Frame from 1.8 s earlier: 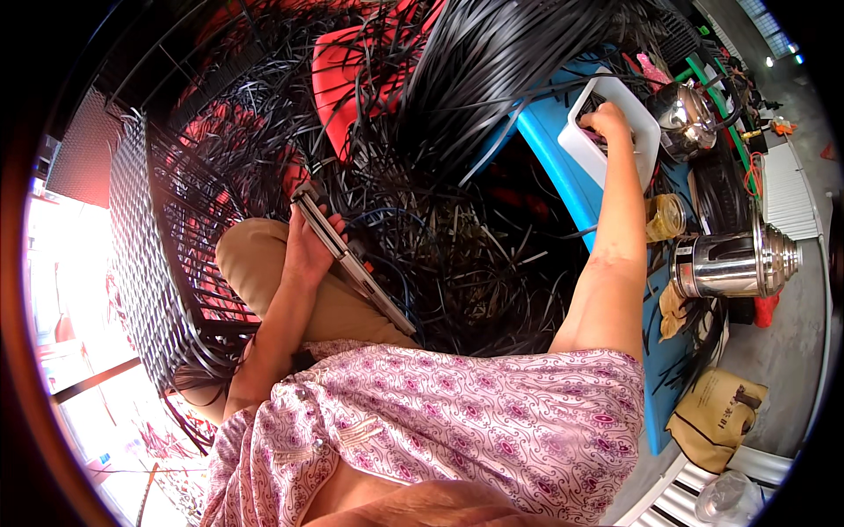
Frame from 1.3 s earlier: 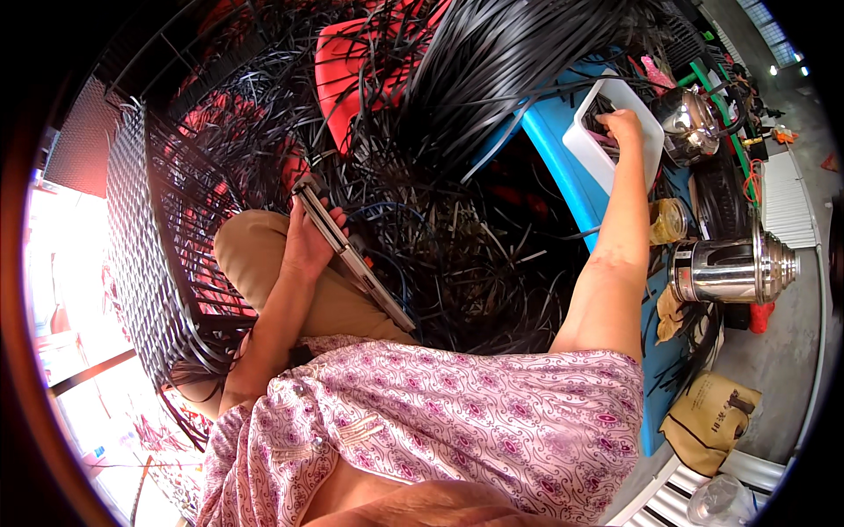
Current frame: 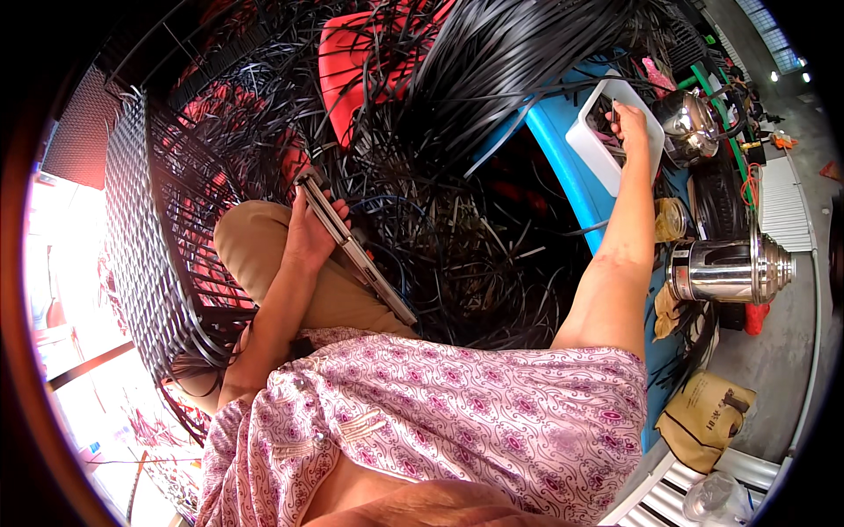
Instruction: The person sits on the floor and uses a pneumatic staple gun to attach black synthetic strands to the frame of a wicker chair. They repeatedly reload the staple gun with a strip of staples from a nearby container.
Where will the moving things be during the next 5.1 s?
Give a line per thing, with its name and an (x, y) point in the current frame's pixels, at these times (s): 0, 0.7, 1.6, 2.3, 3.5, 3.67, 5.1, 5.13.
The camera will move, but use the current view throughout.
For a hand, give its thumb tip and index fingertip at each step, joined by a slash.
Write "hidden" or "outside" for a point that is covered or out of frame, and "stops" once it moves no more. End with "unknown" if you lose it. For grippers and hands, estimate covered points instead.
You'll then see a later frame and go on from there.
grey pneumatic staple gun: (347, 241) (347, 240) (342, 237) (347, 236) (352, 222) (348, 233) (341, 230) (341, 230)
short strip of staples: hidden hidden hidden hidden hidden (421, 136) (311, 176) (311, 176)
left hand: (296, 189)/(329, 194) (296, 187)/(330, 191) (283, 190)/(331, 186) (288, 188)/(334, 189) (294, 182)/(343, 181) (293, 185)/(340, 183) (299, 181)/(331, 168) (300, 181)/(331, 168)
right hand: (612, 102)/(610, 106) (603, 116)/(602, 116) (615, 115)/(615, 117) (612, 118)/(613, 120) (563, 87)/(555, 70) (422, 129)/(417, 110) (317, 176)/(310, 161) (316, 176)/(309, 161)

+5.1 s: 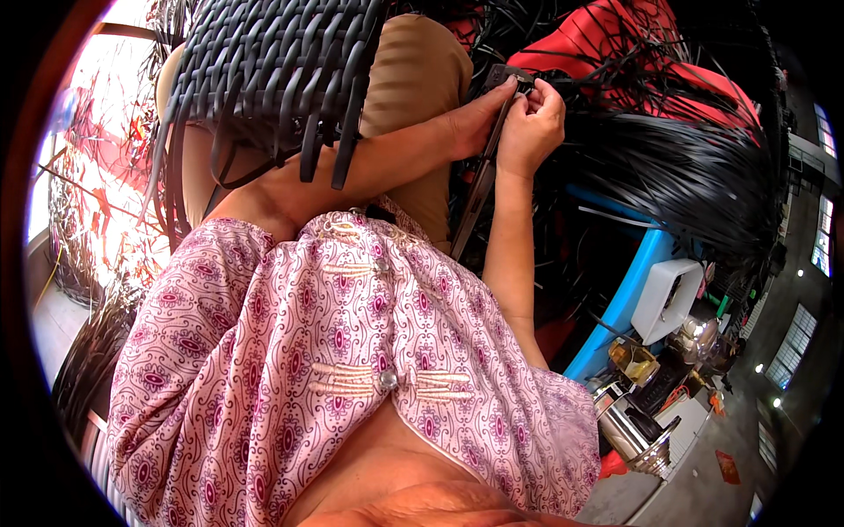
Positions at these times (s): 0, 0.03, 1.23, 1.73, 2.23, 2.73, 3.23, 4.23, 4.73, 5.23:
left hand: (513, 81)/(538, 103) (512, 81)/(537, 102) (504, 67)/(535, 116) (503, 68)/(532, 111) (499, 65)/(532, 111) (507, 70)/(532, 109) (501, 66)/(532, 111) (503, 68)/(542, 106) (500, 65)/(537, 113) (493, 58)/(533, 106)
right hand: (526, 95)/(539, 82) (525, 94)/(538, 81) (524, 92)/(538, 84) (521, 89)/(535, 81) (528, 86)/(530, 79) (526, 76)/(531, 76) (529, 88)/(535, 73) (523, 95)/(539, 73) (536, 99)/(543, 83) (527, 94)/(536, 79)

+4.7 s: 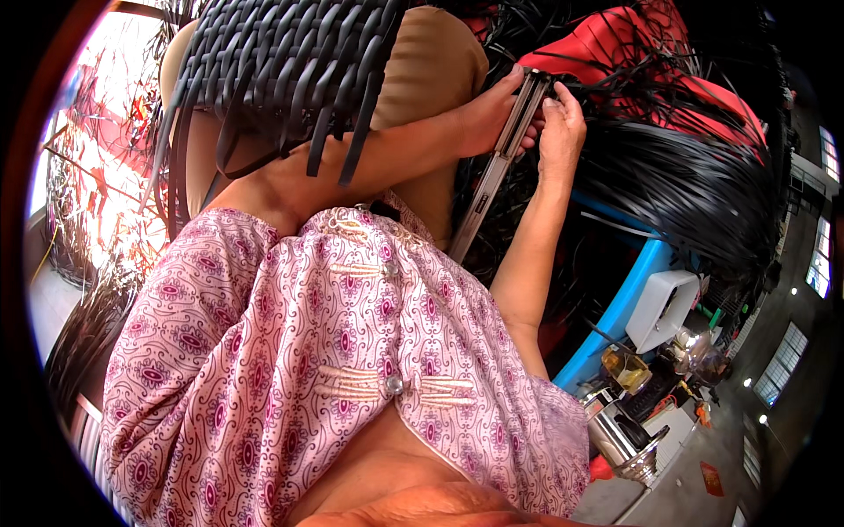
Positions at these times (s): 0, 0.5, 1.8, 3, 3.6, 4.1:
left hand: (514, 65)/(547, 116) (506, 58)/(543, 108) (518, 65)/(549, 99) stops
right hand: (547, 102)/(554, 86) (538, 96)/(548, 82) (536, 89)/(550, 73) (533, 89)/(549, 77) (530, 93)/(548, 74) (529, 100)/(531, 88)

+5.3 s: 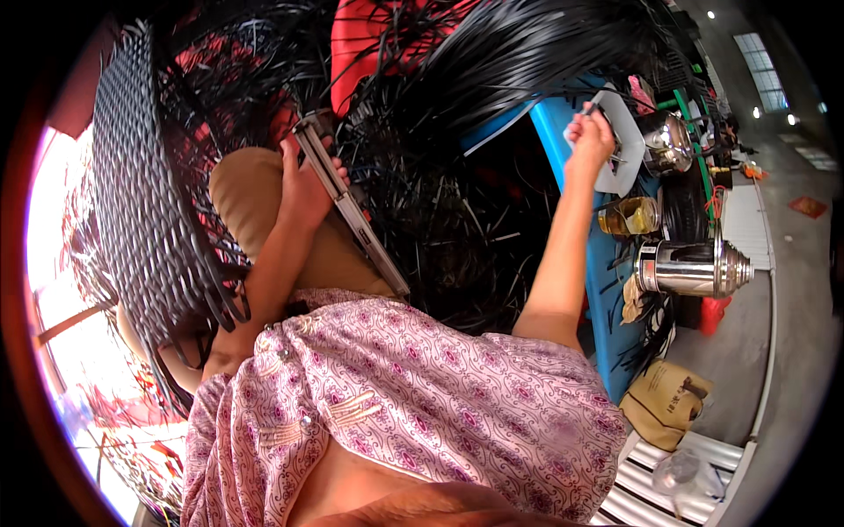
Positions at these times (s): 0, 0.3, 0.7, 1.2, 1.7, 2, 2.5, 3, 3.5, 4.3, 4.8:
grey pneumatic staple gun: (340, 195) (340, 199) (339, 198) (346, 197) (354, 197) (357, 196) (355, 197) (353, 196) (355, 195) (337, 192) (346, 188)
short strip of staples: (589, 111) (619, 129) hidden hidden hidden hidden hidden hidden hidden hidden hidden
left hand: (282, 144)/(330, 141) (282, 148)/(329, 144) (280, 145)/(327, 143) (292, 139)/(335, 140) (306, 134)/(344, 138) (310, 134)/(347, 137) (312, 135)/(343, 140) (310, 134)/(342, 141) (313, 132)/(343, 141) (292, 142)/(330, 147) (291, 139)/(341, 134)
right hand: (584, 116)/(586, 104) (623, 131)/(615, 127) (605, 135)/(603, 140) (597, 127)/(594, 126) (601, 131)/(596, 132) (601, 134)/(599, 137) (604, 125)/(598, 125) (602, 121)/(602, 123) (600, 124)/(607, 129) (613, 93)/(612, 95) (332, 140)/(337, 143)

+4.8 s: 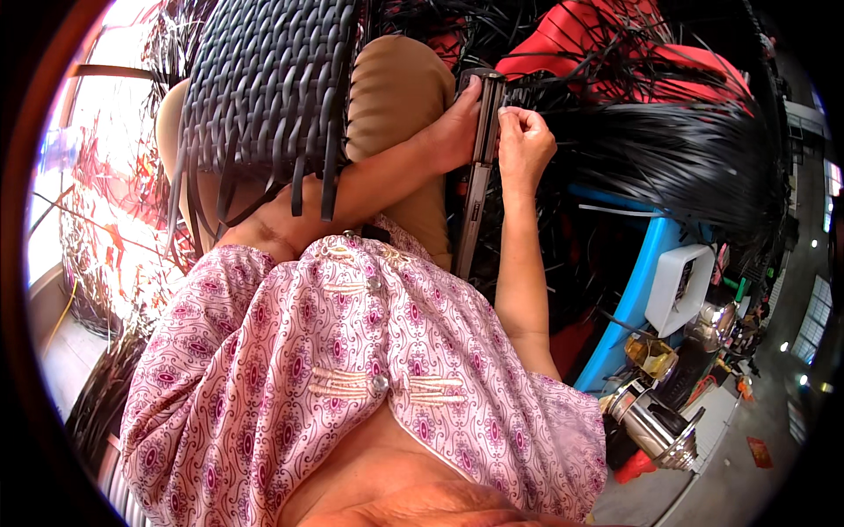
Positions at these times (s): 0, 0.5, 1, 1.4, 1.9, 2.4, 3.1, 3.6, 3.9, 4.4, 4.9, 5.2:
grey pneumatic staple gun: (483, 158) (479, 158) (476, 161) (487, 155) (485, 157) (500, 145) (598, 166) (723, 216) (724, 208) (644, 184) (594, 147) (604, 179)
short strip of staples: (505, 111) (499, 93) (500, 94) (501, 95) hidden hidden hidden hidden hidden hidden hidden hidden
left hand: (473, 79)/(513, 110) (482, 79)/(520, 106) (482, 82)/(518, 106) (474, 76)/(518, 110) (466, 68)/(517, 108) (491, 68)/(540, 101) (656, 61)/(676, 135) (643, 298)/(714, 204) (629, 328)/(684, 260) (725, 268)/(694, 209) (614, 191)/(599, 165) (637, 214)/(619, 201)
right hand: (506, 110)/(505, 115) (507, 93)/(511, 100) (496, 91)/(505, 98) (512, 87)/(512, 88) (473, 175)/(514, 118) (489, 143)/(561, 60) (698, 76)/(738, 45) unknown

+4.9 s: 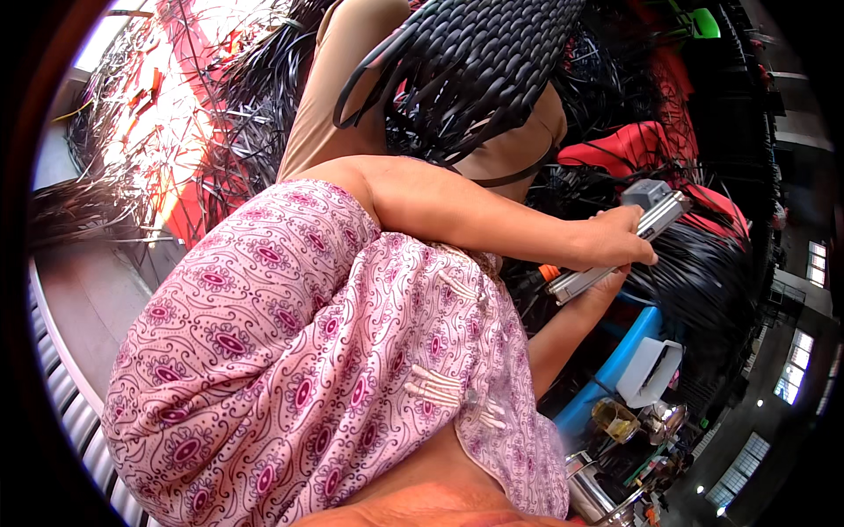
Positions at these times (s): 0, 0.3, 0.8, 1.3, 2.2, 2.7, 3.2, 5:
grey pneumatic staple gun: (629, 237) (630, 263) (639, 257) (656, 228) (629, 180) (619, 173) (605, 154) (677, 147)
black woven wicker chair: (488, 59) (488, 59) (488, 59) (496, 34) (496, 47) (494, 45) (498, 32) (591, 5)
left hand: (652, 262)/(640, 245) (665, 279)/(654, 269) (496, 138)/(490, 129) (415, 105)/(418, 67) (408, 71)/(386, 68) (405, 69)/(412, 78) (416, 74)/(413, 85) (548, 6)/outside
right hand: (629, 242)/(627, 231) (617, 260)/(616, 249) (640, 285)/(640, 257) (653, 282)/(670, 206) (623, 215)/(635, 167) (612, 215)/(629, 159) (592, 196)/(617, 148) (657, 205)/(674, 148)

